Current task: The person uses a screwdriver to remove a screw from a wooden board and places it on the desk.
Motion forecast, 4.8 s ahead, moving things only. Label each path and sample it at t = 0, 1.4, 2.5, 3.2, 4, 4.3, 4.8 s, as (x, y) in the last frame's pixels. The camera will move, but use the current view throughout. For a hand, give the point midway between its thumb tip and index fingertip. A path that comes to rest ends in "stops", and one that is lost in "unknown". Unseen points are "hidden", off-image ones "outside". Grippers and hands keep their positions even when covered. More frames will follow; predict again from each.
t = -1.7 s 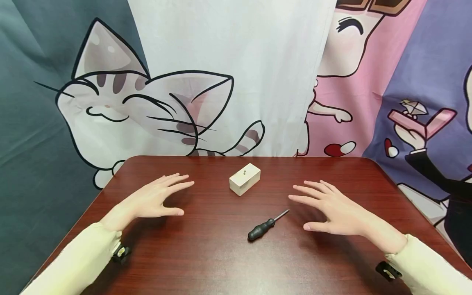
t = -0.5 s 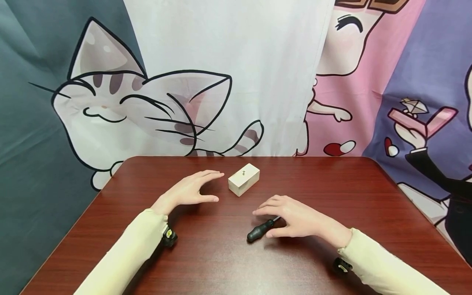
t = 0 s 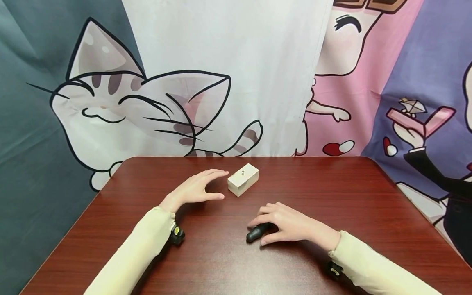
black-handled screwdriver: (262, 229) (267, 226) (271, 216) (273, 209) (279, 202) (280, 200) (281, 198)
pale wooden block: (243, 179) (243, 179) (244, 180) (247, 183) (249, 187) (249, 189) (250, 194)
small metal screw: (243, 173) (243, 173) (244, 173) (246, 176) (247, 181) (248, 183) (249, 187)
left hand: (224, 186) (235, 183) (237, 183) (237, 183) (238, 187) (239, 188) (240, 192)
right hand: (253, 238) (261, 234) (262, 221) (266, 213) (274, 203) (274, 199) (278, 192)

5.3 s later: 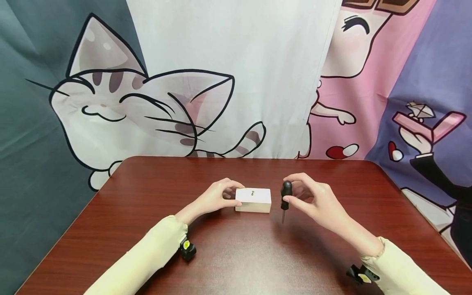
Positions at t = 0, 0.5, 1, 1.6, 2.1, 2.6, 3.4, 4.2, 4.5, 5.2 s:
black-handled screwdriver: (285, 199) (286, 197) (287, 193) (281, 187) (276, 183) (275, 184) (273, 186) (268, 187) stops
pale wooden block: (253, 200) (254, 202) (255, 208) (257, 212) (257, 214) (257, 216) stops
small metal screw: (252, 193) (253, 196) (255, 200) (256, 205) (257, 207) (257, 208) (256, 211) stops
left hand: (242, 198) (243, 201) (244, 206) (245, 211) (246, 214) (246, 215) stops
right hand: (286, 192) (286, 189) (288, 181) (286, 176) (282, 173) (281, 174) (279, 177) (268, 176) (268, 171) (264, 172)

